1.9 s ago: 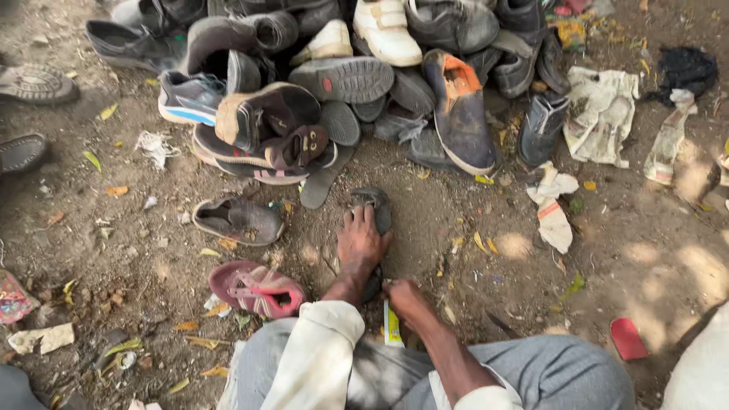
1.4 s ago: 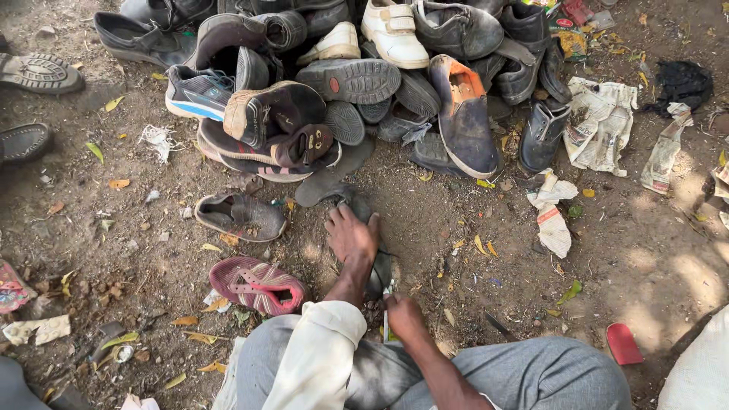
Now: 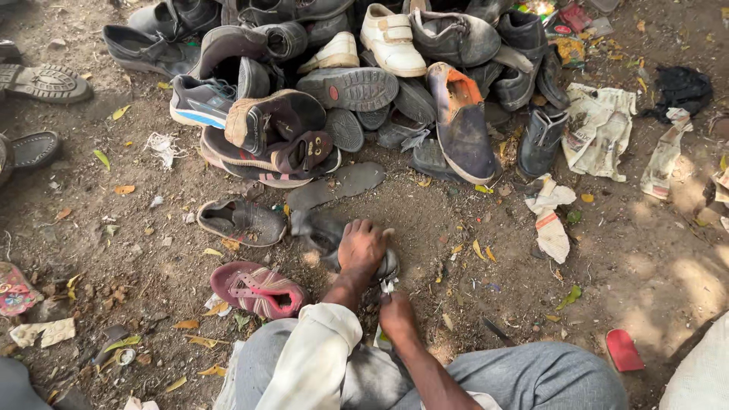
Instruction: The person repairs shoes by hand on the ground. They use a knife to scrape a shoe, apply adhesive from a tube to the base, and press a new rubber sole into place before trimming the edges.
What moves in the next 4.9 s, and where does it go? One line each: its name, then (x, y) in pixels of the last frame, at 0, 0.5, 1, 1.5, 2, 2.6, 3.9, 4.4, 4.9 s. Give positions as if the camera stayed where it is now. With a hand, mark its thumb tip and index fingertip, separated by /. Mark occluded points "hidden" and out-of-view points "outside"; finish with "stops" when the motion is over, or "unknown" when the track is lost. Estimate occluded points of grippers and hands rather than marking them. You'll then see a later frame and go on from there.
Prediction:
small knife: (387, 288) (393, 271) (391, 264) (382, 263) (385, 268) (388, 275) (376, 310) (378, 297) (382, 273)
worn black strap shoe: (339, 244) (335, 252) (335, 251) (338, 246) (362, 263) (362, 260) (373, 261) (306, 270) hidden
left hand: (391, 232)/(381, 234) (395, 256)/(388, 235) (389, 233)/(381, 232) (381, 214)/(375, 214) (404, 241)/(397, 216) (403, 243)/(400, 219) (404, 232)/(400, 212) (278, 215)/(281, 192) unknown
right hand: (384, 297)/(382, 308) (392, 274)/(395, 280) (388, 268)/(390, 276) (381, 271)/(379, 280) (394, 266)/(394, 269) (390, 281)/(388, 293) (383, 318)/(389, 331) (382, 306)/(388, 313) (384, 285)/(386, 293)

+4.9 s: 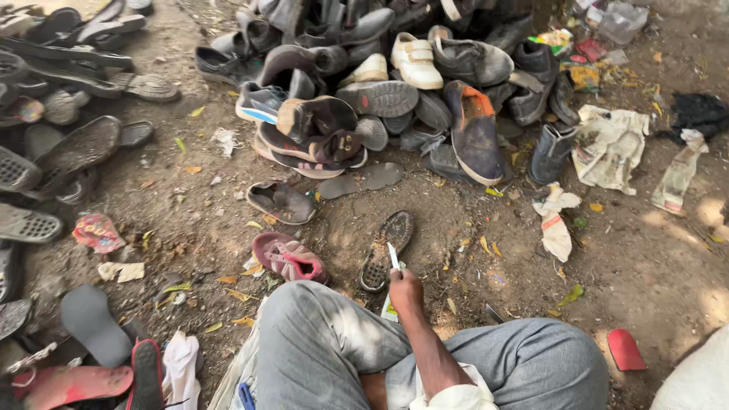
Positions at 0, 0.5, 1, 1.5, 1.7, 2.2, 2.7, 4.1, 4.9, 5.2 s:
small knife: (394, 259) (479, 231) (447, 225) (435, 235) (430, 239) (418, 248) (430, 256) (426, 231) (421, 242) (423, 245)
dark rubber shoe sole: (386, 251) (389, 237) (282, 181) hidden hidden hidden hidden hidden hidden hidden
black lace-up shoe: (448, 163) (448, 163) (448, 163) (448, 163) (448, 163) (462, 167) (410, 215) (438, 221) (441, 224) (444, 224)
right hand: (394, 269)/(396, 278) (477, 252)/(480, 257) (451, 237)/(454, 240) (439, 254)/(439, 250) (436, 261)/(436, 254) (435, 262)/(436, 265) (440, 265)/(443, 259) (430, 242)/(437, 248) (429, 257)/(430, 259) (428, 247)/(429, 252)

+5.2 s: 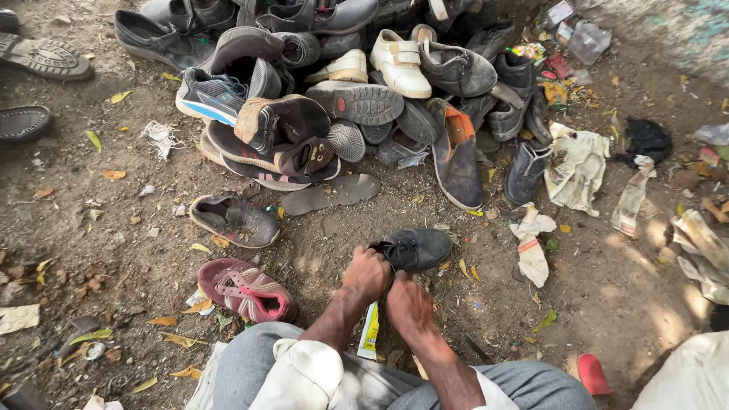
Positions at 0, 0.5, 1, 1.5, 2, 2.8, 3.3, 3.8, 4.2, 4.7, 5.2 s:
small knife: (393, 280) (396, 284) (397, 285) (399, 287) (400, 288) hidden hidden (389, 306) (388, 308) (387, 310) (394, 313)
black lace-up shoe: (412, 251) (414, 257) (416, 258) (416, 254) (420, 263) (424, 269) (419, 268) (424, 267) (418, 268) (415, 254) (408, 254)
left hand: (387, 274)/(381, 279) (382, 270)/(377, 275) (383, 270)/(379, 281) (386, 275)/(385, 279) (394, 273)/(388, 276) (405, 284)/(391, 286) (401, 281)/(390, 288) (402, 295)/(390, 292) (385, 304)/(386, 300) (410, 297)/(404, 291) (413, 293)/(402, 280)
right hand: (399, 283)/(399, 286) (403, 304)/(405, 302) (400, 296)/(400, 296) (398, 298)/(395, 312) (404, 314)/(407, 311) (393, 307)/(385, 314) (386, 316)/(380, 315) (384, 314)/(375, 320) (378, 314)/(372, 318) (385, 326)/(377, 328) (378, 327)/(371, 325)

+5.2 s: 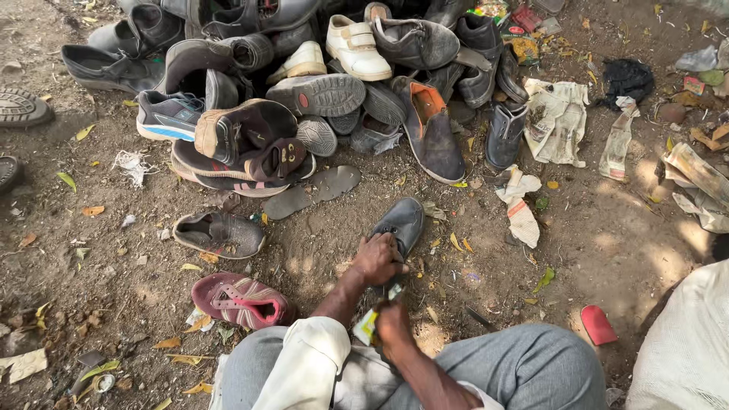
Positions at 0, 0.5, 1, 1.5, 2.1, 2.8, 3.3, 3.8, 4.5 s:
small knife: (393, 293) (394, 293) (396, 293) (397, 285) (399, 275) (393, 298) (390, 292) (389, 286) (375, 285)
black lace-up shoe: (395, 233) (394, 231) (396, 229) (355, 249) (345, 246) (346, 248) (347, 243) stops
yellow and white adhesive tube: (368, 325) (367, 301) (364, 317) stops
left hand: (408, 270)/(396, 260) (412, 269)/(403, 264) (398, 279)/(397, 270) (387, 287)/(389, 282) (393, 267)/(390, 261) (390, 253)/(386, 247) (391, 255)/(386, 249) (390, 252)/(385, 249) (383, 237)/(379, 236)
right hand: (379, 309)/(373, 308) (384, 309)/(376, 310) (385, 298)/(376, 308) (385, 295)/(380, 302) (399, 278)/(398, 280) (398, 302)/(399, 305) (387, 298)/(388, 301) (385, 289)/(382, 293) (374, 300)/(372, 307)

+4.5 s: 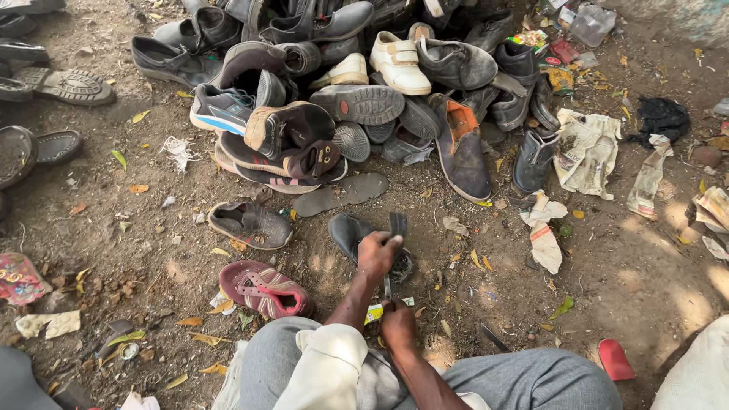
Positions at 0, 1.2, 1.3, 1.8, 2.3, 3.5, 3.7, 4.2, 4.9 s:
small knife: (387, 289) (394, 271) (392, 276) (394, 276) (387, 299) (382, 298) (383, 308) (380, 313) (393, 290)
black lace-up shoe: (362, 243) (362, 258) (362, 259) (366, 257) (365, 260) (371, 244) (372, 243) (368, 242) (359, 242)
left hand: (402, 241)/(397, 240) (386, 253)/(382, 247) (385, 250)/(381, 243) (389, 249)/(381, 244) (386, 242)/(378, 244) (389, 249)/(379, 231) (391, 249)/(380, 231) (388, 243)/(370, 230) (402, 260)/(394, 251)
right hand: (385, 303)/(382, 311) (390, 273)/(391, 278) (390, 281)/(389, 288) (389, 275)/(390, 277) (385, 292)/(387, 298) (384, 301)/(381, 305) (382, 315)/(378, 322) (382, 323)/(375, 323) (397, 295)/(394, 296)

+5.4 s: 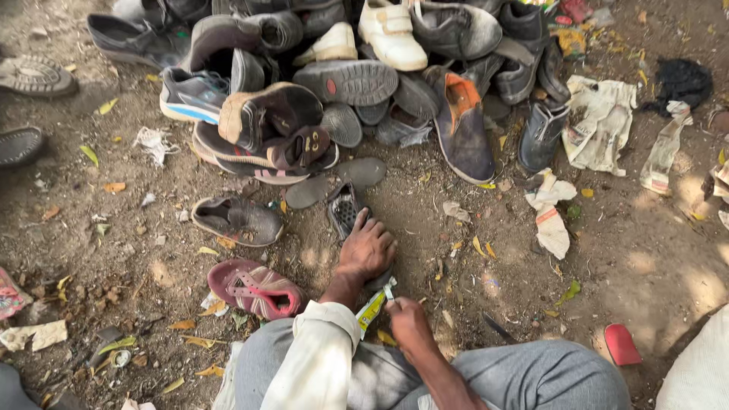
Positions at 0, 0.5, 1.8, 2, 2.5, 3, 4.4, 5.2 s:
small knife: (390, 295) (384, 303) (396, 285) (397, 274) (397, 260) (396, 261) (385, 291) (382, 314)
black lace-up shoe: (358, 231) (354, 236) (343, 245) (345, 242) (345, 245) (344, 238) (338, 248) (337, 249)
left hand: (395, 247)/(388, 245) (391, 236)/(383, 236) (391, 230)/(381, 229) (392, 230)/(380, 232) (395, 227)/(377, 219) (402, 238)/(385, 223) (398, 222)/(377, 223) (396, 216)/(378, 219)
right hand: (391, 306)/(385, 315) (384, 314)/(386, 318) (396, 293)/(400, 298) (394, 282)/(396, 287) (399, 270)/(396, 269) (395, 273)/(397, 277) (385, 299)/(380, 305) (383, 320)/(384, 322)

